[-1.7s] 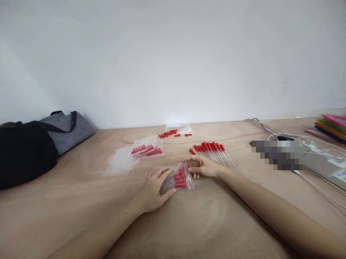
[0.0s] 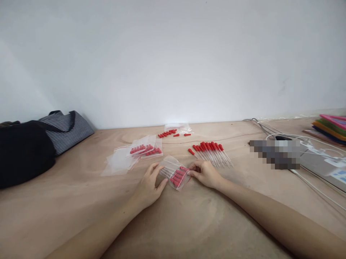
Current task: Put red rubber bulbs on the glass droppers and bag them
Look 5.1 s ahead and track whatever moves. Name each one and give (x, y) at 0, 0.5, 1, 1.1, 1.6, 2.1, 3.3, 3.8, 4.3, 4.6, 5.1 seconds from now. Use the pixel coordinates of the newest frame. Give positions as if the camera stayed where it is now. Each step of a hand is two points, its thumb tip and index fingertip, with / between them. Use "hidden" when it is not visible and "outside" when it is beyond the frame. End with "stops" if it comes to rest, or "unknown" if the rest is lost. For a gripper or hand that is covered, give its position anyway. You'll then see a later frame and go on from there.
clear zip bag of red-bulb droppers: (175, 173) (176, 173) (178, 174) (178, 174) (178, 171) (181, 168) (180, 165) stops
left hand: (165, 178)/(166, 169) (166, 180)/(169, 171) (167, 182)/(171, 171) (177, 192)/(176, 175) (168, 182)/(173, 180) (170, 180)/(171, 182) (169, 179)/(173, 179) (169, 177)/(171, 179) (174, 176)/(177, 174) (176, 176)/(180, 176) (173, 176)/(176, 178)
right hand: (188, 173)/(190, 174) (190, 175)/(194, 176) (196, 178)/(199, 180) (197, 180)/(199, 183) (194, 179)/(188, 176) (194, 185)/(190, 176) (193, 176)/(192, 176) (194, 172)/(197, 176) (192, 172)/(194, 177) (188, 173)/(187, 174) (190, 173)/(187, 175)

